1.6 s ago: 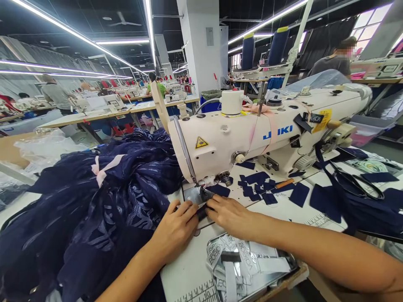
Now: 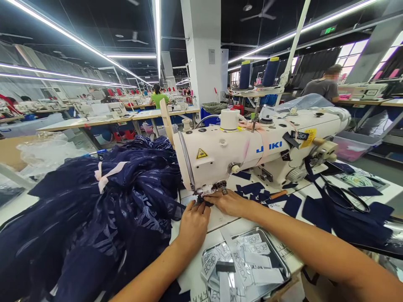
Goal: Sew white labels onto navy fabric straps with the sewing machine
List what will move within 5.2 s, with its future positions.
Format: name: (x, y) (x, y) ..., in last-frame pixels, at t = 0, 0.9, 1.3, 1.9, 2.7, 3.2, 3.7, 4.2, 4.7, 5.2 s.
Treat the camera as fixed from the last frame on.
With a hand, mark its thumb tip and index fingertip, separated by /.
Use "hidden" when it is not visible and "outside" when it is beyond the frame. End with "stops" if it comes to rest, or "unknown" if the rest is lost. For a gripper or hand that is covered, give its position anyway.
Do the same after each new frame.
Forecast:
left hand: (203, 212)/(207, 216) (195, 218)/(204, 209) (197, 222)/(204, 215) (187, 223)/(198, 210) (196, 215)/(203, 208) (194, 219)/(202, 209) (191, 216)/(199, 204) (189, 210)/(190, 201) (192, 203)/(195, 200) (191, 203)/(194, 200)
right hand: (213, 201)/(203, 200) (211, 213)/(203, 207) (212, 210)/(206, 210) (214, 211)/(207, 211) (213, 212)/(206, 210) (212, 212)/(205, 209) (211, 214)/(203, 203) (208, 210)/(207, 197) (223, 210)/(218, 211) (218, 212)/(215, 215)

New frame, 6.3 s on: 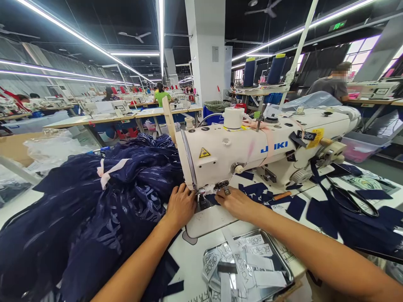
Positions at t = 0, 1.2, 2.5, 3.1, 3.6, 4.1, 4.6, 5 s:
navy fabric strap with white label: (207, 200) (208, 199) hidden (175, 209) (176, 214) (170, 200) (149, 224) (168, 242)
small gray folded label: (227, 268) (227, 268) (227, 268) (225, 261) (211, 232) (187, 208) (198, 212) (208, 215)
left hand: (193, 199)/(195, 198) (192, 196)/(196, 194) (182, 183)/(180, 187) (182, 209)/(181, 212) (180, 217)/(174, 225) (171, 210)/(167, 219) (150, 239)/(150, 241) (159, 254)/(162, 251)
right hand: (223, 203)/(219, 204) (220, 197)/(218, 198) (247, 196)/(249, 200) (233, 269)/(237, 265) (216, 241)/(222, 247) (189, 216)/(191, 221) (213, 223)/(213, 225) (171, 227)/(166, 246)

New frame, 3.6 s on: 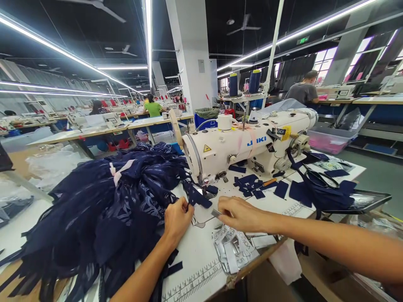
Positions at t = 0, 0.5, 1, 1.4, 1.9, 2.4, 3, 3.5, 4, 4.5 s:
navy fabric strap with white label: (185, 205) (180, 192) (168, 207) (185, 217) (194, 245) (194, 244) (195, 246) (209, 237) (205, 241) (203, 241)
small gray folded label: (216, 213) (193, 201) (203, 202) (211, 203) (222, 204) (222, 204) (222, 204) (222, 204) (217, 199) (209, 205)
left hand: (188, 207)/(185, 213) (182, 199)/(179, 207) (171, 216)/(169, 221) (179, 228)/(181, 226) (171, 226)/(183, 218) (173, 225)/(184, 217) (173, 225)/(185, 216) (193, 232)/(201, 230) (190, 239)/(196, 239) (189, 244)/(196, 240)
right hand: (221, 218)/(226, 220) (196, 206)/(198, 209) (217, 207)/(217, 209) (187, 204)/(184, 220) (207, 250)/(200, 262) (208, 247)/(200, 262) (209, 249)/(201, 262) (224, 200)/(224, 200) (222, 205)/(222, 203) (212, 210)/(221, 213)

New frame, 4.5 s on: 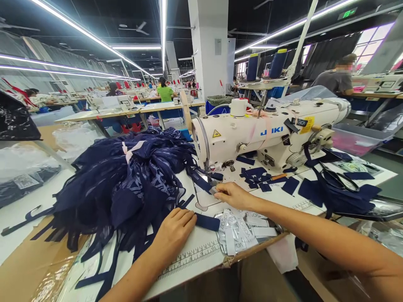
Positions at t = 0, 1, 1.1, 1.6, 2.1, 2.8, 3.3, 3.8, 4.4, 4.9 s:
navy fabric strap with white label: (204, 221) (205, 213) (205, 213) (206, 213) (206, 213) (200, 201) (185, 194) (178, 204) (158, 208) (170, 233)
small gray folded label: (213, 190) (199, 202) (199, 202) (200, 202) (203, 202) (210, 183) (194, 195) (178, 192) (174, 229) (177, 218)
left hand: (191, 222)/(197, 220) (194, 214)/(200, 211) (194, 213)/(200, 211) (192, 213)/(199, 210) (193, 214)/(201, 211) (190, 204)/(192, 203) (182, 207)/(178, 198) (178, 215)/(179, 208) (168, 211)/(172, 208) (173, 219)/(176, 217)
right hand: (215, 195)/(224, 199) (205, 205)/(204, 210) (205, 205)/(205, 209) (207, 205)/(204, 209) (211, 205)/(210, 211) (210, 187)/(217, 190) (194, 196)/(200, 202) (180, 195)/(184, 200) (186, 230)/(184, 239) (200, 232)/(198, 240)

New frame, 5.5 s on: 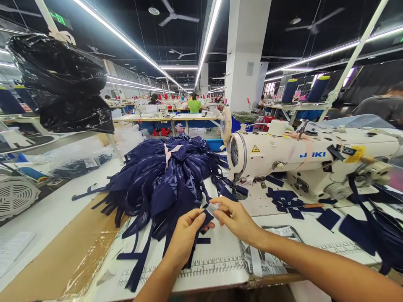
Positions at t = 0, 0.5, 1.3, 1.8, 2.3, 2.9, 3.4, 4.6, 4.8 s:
navy fabric strap with white label: (205, 218) (206, 218) (207, 222) (206, 224) (206, 224) (205, 228) (209, 220) (221, 214) (220, 215)
small gray folded label: (212, 207) (211, 209) (211, 214) (211, 215) (214, 212) (210, 220) (246, 208) (264, 208) (267, 208)
left hand: (209, 214)/(213, 213) (210, 215)/(214, 218) (210, 217)/(214, 222) (210, 218)/(212, 226) (210, 216)/(212, 223) (212, 219)/(211, 229) (213, 216)/(212, 224) (226, 209)/(226, 214) (224, 210)/(224, 217)
right hand: (215, 212)/(209, 206) (214, 213)/(206, 207) (214, 214)/(207, 213) (214, 217)/(206, 212) (214, 217)/(207, 211) (216, 223)/(205, 222) (247, 211)/(238, 204) (267, 216)/(246, 206) (244, 218)/(225, 209)

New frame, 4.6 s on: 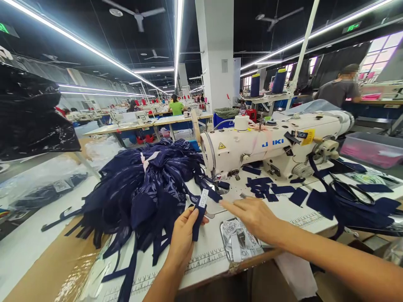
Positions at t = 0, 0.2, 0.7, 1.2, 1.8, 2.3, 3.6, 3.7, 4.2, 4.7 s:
navy fabric strap with white label: (199, 215) (198, 216) (195, 217) (198, 214) (196, 212) (189, 212) (194, 219) stops
left hand: (202, 209)/(204, 214) (200, 211)/(202, 217) (196, 212)/(200, 219) (201, 212)/(205, 217) (204, 209)/(206, 213) (198, 210)/(197, 217) (201, 215)/(206, 214) (200, 216)/(205, 216) (199, 216)/(204, 219) (195, 216)/(200, 218)
right hand: (241, 208)/(222, 202) (221, 214)/(203, 209) (217, 214)/(199, 207) (204, 211)/(204, 214) (205, 211)/(211, 221) (208, 208)/(203, 212) (197, 207)/(199, 211) (197, 201)/(201, 207) (200, 210)/(203, 216) (199, 233)/(202, 239)

